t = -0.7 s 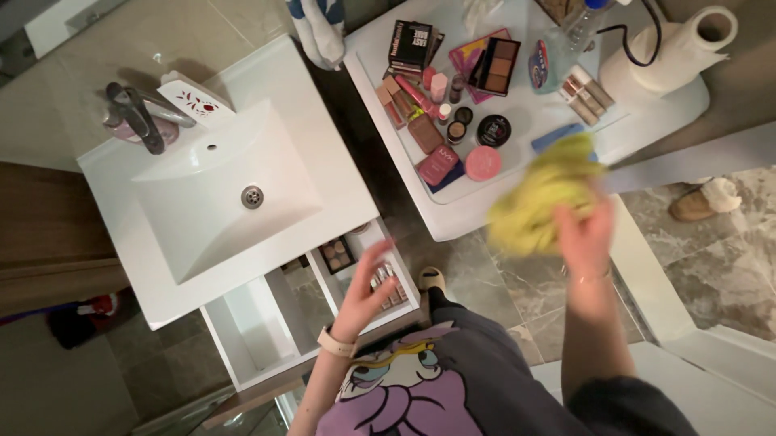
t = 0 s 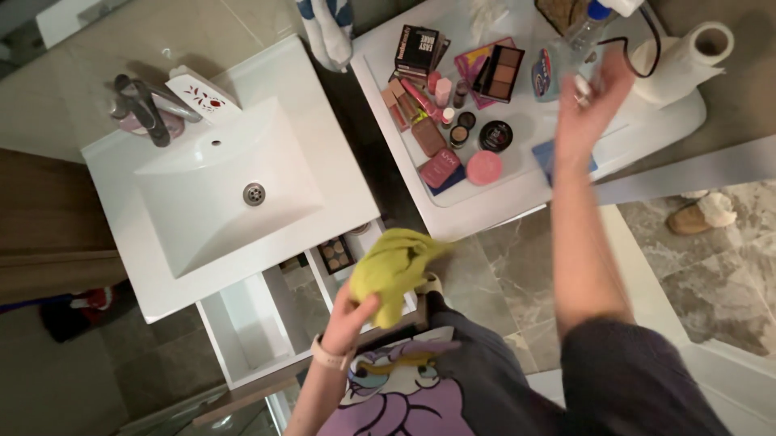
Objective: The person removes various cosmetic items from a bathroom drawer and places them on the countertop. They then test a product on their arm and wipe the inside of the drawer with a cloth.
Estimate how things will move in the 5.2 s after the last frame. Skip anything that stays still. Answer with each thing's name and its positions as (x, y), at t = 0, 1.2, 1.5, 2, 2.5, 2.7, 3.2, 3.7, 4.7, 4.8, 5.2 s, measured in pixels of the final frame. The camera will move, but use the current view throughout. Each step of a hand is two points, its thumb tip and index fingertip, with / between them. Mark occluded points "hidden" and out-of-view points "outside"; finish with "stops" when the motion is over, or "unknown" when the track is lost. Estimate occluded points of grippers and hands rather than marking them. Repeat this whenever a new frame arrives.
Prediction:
yellow cleaning cloth: (393, 271) outside outside outside outside outside outside outside outside outside (108, 420)
clear spray bottle with white trigger head: (570, 51) (272, 418) (283, 417) (236, 428) outside (273, 426) (251, 393) (213, 335) (236, 427) (242, 435) outside
left hand: (384, 294)/(393, 278) outside outside outside outside outside outside outside outside outside outside
right hand: (569, 75)/(602, 65) (273, 410)/(277, 400) (269, 389)/(285, 382) (211, 374)/(229, 376) (219, 402)/(251, 385) (231, 389)/(263, 376) (209, 340)/(232, 347) (230, 328)/(240, 319) (192, 391)/(227, 376) (197, 401)/(230, 388) (250, 397)/(275, 368)

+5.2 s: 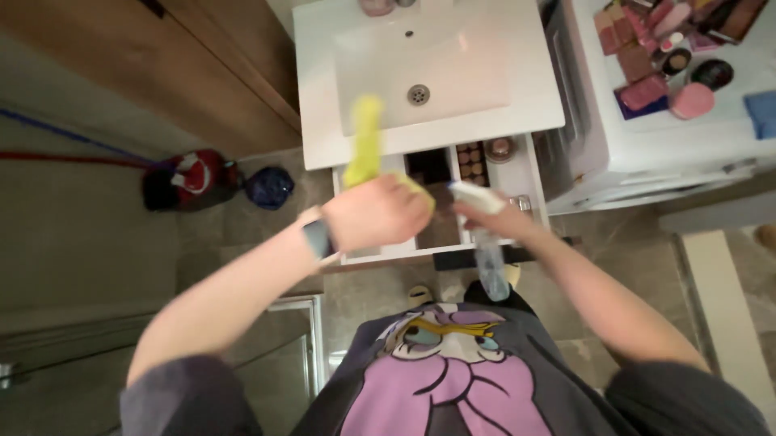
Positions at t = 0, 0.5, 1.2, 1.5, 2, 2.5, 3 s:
yellow cleaning cloth: (370, 157) (573, 99) (597, 198) (611, 165) (544, 209) (428, 224) (378, 188)
clear spray bottle with white trigger head: (486, 240) outside outside outside outside hidden hidden
left hand: (422, 212)/(409, 218) (596, 145)/(592, 155) (593, 194)/(593, 188) (593, 179)/(595, 167) (544, 212)/(542, 190) (355, 262)/(336, 245) (344, 257)/(339, 245)
right hand: (453, 213)/(461, 209) outside outside outside (560, 223)/(560, 173) (428, 213)/(433, 191) (368, 184)/(363, 176)

